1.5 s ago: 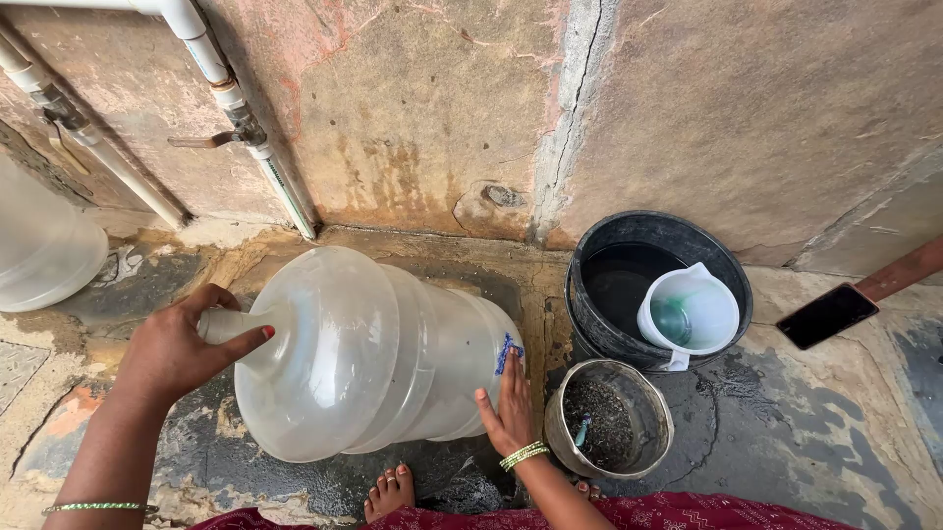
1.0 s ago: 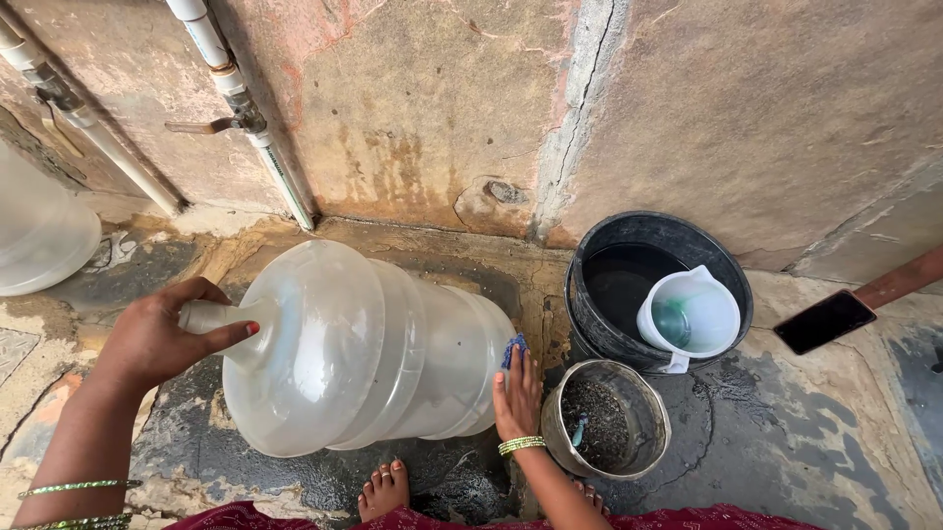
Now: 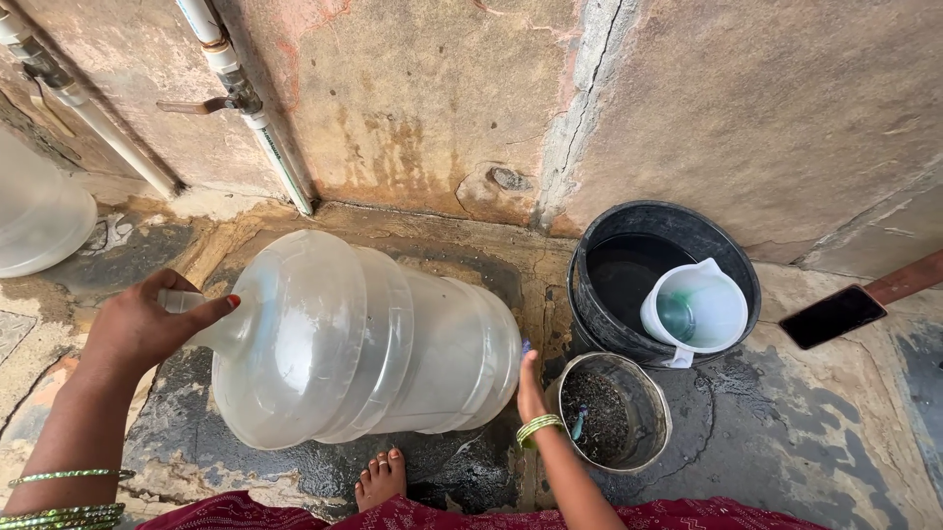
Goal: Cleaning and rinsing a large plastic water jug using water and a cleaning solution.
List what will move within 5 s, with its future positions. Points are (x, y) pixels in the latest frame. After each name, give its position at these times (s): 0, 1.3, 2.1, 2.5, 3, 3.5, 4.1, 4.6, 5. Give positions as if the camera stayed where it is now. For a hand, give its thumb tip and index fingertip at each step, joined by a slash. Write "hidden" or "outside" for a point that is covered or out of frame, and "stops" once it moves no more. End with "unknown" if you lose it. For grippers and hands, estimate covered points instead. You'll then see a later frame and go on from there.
large translucent plastic water jug: (364, 344) (363, 343) (362, 342) (361, 364) (364, 347) (373, 346) (379, 341) (372, 334) (368, 333)
small blue scrubber: (526, 349) (493, 338) (478, 387) (496, 349) (426, 385) (437, 379) (454, 362) (443, 367) (509, 359)
left hand: (235, 311)/(188, 303) (239, 300)/(184, 288) (231, 288)/(186, 285) (238, 315)/(214, 296) (238, 292)/(207, 288) (258, 286)/(226, 274) (271, 293)/(257, 277) (257, 287)/(246, 276) (252, 288)/(239, 280)
right hand: (523, 359)/(533, 341) (493, 349)/(497, 335) (478, 393)/(485, 384) (495, 351)/(501, 349) (426, 405)/(429, 394) (434, 399)/(439, 383) (452, 385)/(454, 370) (442, 381)/(448, 362) (507, 370)/(513, 356)

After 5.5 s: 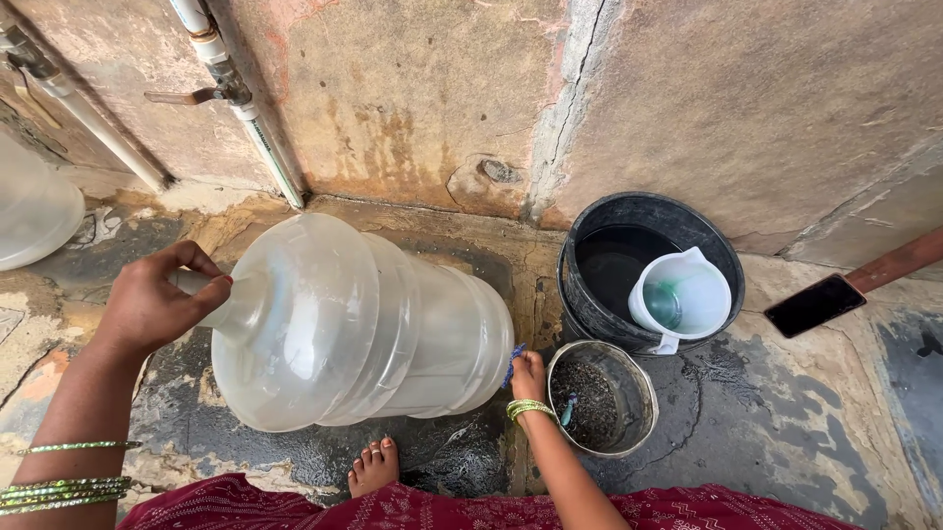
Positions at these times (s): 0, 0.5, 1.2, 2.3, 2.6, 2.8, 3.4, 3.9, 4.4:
large translucent plastic water jug: (359, 325) (354, 334) (343, 342) (354, 345) (353, 341) (359, 342) (357, 342) (363, 337) (371, 331)
small blue scrubber: (514, 362) (509, 353) (471, 321) (447, 342) (473, 344) (468, 338) (435, 336) (424, 352) (375, 421)
left hand: (226, 288)/(211, 281) (210, 303)/(203, 295) (190, 300)/(172, 296) (228, 293)/(210, 289) (227, 290)/(213, 284) (248, 288)/(231, 284) (255, 283)/(243, 278) (264, 280)/(251, 274) (273, 278)/(260, 279)
right hand: (515, 355)/(515, 355) (503, 355)/(509, 354) (466, 342)/(465, 323) (448, 350)/(449, 334) (473, 345)/(473, 337) (466, 337)/(468, 324) (433, 342)/(433, 332) (413, 378)/(410, 369) (368, 450)/(354, 437)

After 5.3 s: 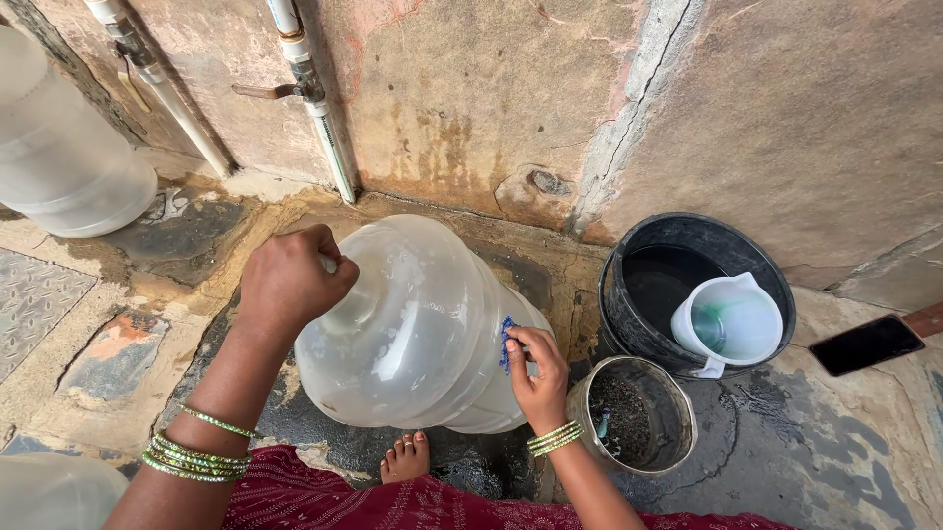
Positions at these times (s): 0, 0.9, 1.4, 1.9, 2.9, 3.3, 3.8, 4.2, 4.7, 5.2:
large translucent plastic water jug: (421, 330) (415, 320) (410, 323) (399, 326) (395, 320) (404, 324) (400, 326) (400, 325) (397, 332) (407, 325)
small blue scrubber: (507, 344) (462, 390) (487, 360) (514, 357) (537, 356) (550, 354) (523, 346) (504, 347) (517, 347) (481, 332)
left hand: (343, 267)/(329, 266) (314, 260)/(302, 255) (302, 265)/(289, 260) (266, 272)/(253, 267) (266, 272)/(236, 256) (283, 279)/(264, 268) (281, 278)/(259, 271) (281, 278)/(259, 271) (282, 281)/(259, 273) (309, 277)/(280, 263)
right hand: (507, 341)/(508, 331) (457, 407)/(459, 398) (487, 359)/(495, 354) (510, 355)/(518, 348) (536, 351)/(537, 352) (547, 351)/(551, 348) (526, 348)/(528, 343) (501, 352)/(503, 348) (520, 352)/(523, 345) (479, 348)/(479, 340)

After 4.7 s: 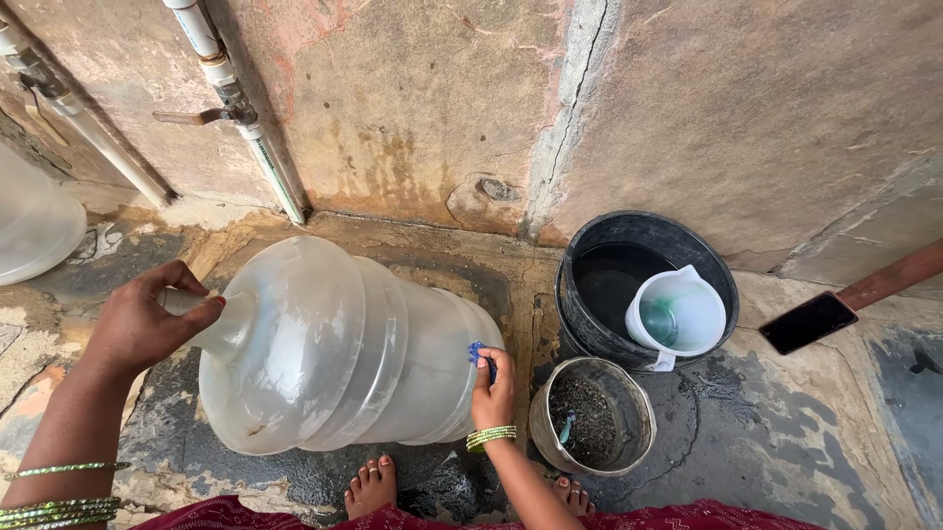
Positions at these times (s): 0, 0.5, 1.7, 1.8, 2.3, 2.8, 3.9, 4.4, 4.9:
large translucent plastic water jug: (351, 350) (359, 343) (360, 344) (361, 344) (364, 338) (370, 338) (380, 333) (385, 333) (374, 336)
small blue scrubber: (477, 355) (436, 343) (481, 355) (465, 357) (438, 365) (434, 369) (443, 343) (433, 367) (435, 370)
left hand: (222, 308)/(197, 302) (250, 302)/(218, 290) (246, 307)/(222, 291) (246, 304)/(224, 291) (263, 299)/(239, 287) (289, 296)/(267, 282) (316, 286)/(291, 275) (326, 286)/(301, 276) (295, 290)/(273, 275)
right hand: (480, 360)/(483, 353) (436, 361)/(435, 352) (480, 359)/(483, 351) (463, 358)/(468, 350) (439, 366)/(442, 359) (430, 378)/(429, 370) (443, 363)/(438, 351) (418, 396)/(417, 385) (434, 390)/(427, 381)

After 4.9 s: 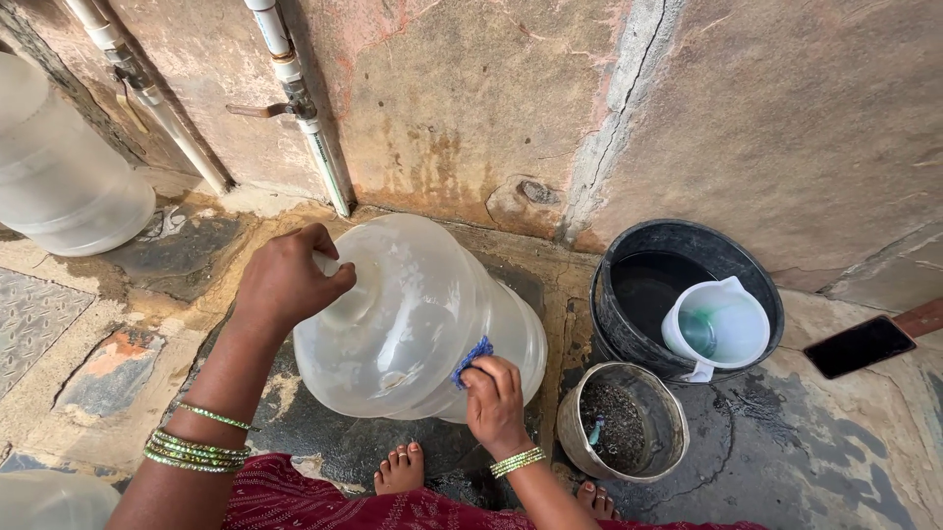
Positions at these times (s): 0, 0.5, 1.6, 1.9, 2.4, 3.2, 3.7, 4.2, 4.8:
large translucent plastic water jug: (417, 322) (403, 320) (404, 325) (404, 335) (404, 329) (387, 346) (394, 345) (397, 342) (402, 331)
small blue scrubber: (471, 361) (440, 396) (514, 382) (536, 354) (531, 380) (531, 354) (539, 361) (546, 367) (518, 383)
left hand: (348, 273)/(328, 258) (319, 273)/(297, 260) (310, 279)/(285, 267) (314, 292)/(295, 277) (301, 287)/(280, 282) (257, 297)/(231, 295) (273, 294)/(248, 293) (282, 287)/(257, 285) (291, 276)/(265, 279)
right hand: (469, 380)/(464, 371) (448, 399)/(449, 396) (507, 390)/(514, 382) (538, 355)/(542, 350) (534, 379)/(540, 374) (528, 364)/(535, 354) (544, 381)/(543, 377) (546, 380)/(542, 373) (499, 415)/(516, 379)

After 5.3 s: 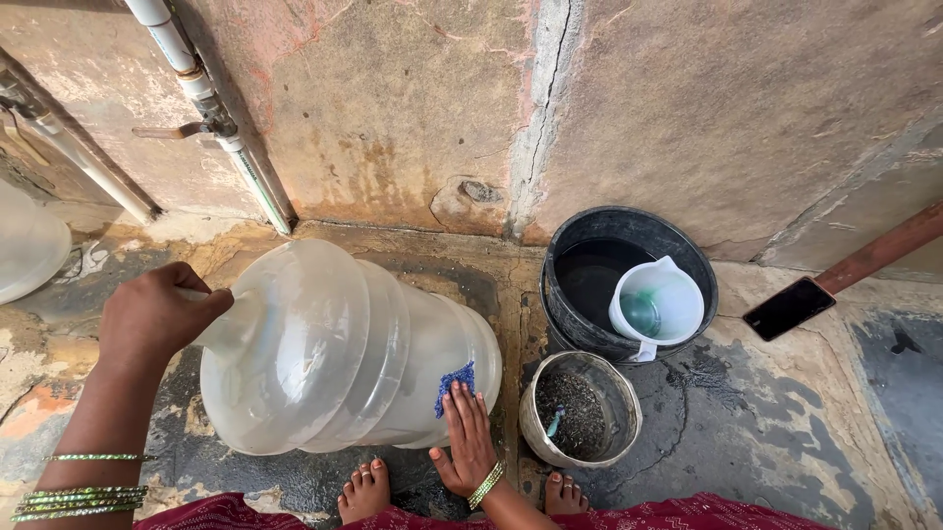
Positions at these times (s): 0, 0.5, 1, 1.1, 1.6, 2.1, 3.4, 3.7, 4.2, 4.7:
small blue scrubber: (454, 387) (472, 356) (473, 356) (450, 355) (461, 352) (467, 353) (508, 387) (505, 388) hidden hidden
left hand: (230, 301)/(201, 300) (235, 300)/(206, 297) (235, 308)/(213, 294) (238, 304)/(215, 290) (252, 298)/(229, 284) (258, 299)/(236, 286) (237, 297)/(213, 291) (222, 311)/(196, 303) (202, 319)/(158, 311) (196, 324)/(156, 320)
right hand: (439, 438)/(455, 387) (448, 401)/(471, 349) (443, 401)/(473, 353) (424, 410)/(456, 350) (434, 400)/(466, 343) (435, 407)/(470, 348) (508, 378)/(507, 386) (504, 382)/(507, 385) (513, 370)/(504, 372) (523, 371)/(494, 380)

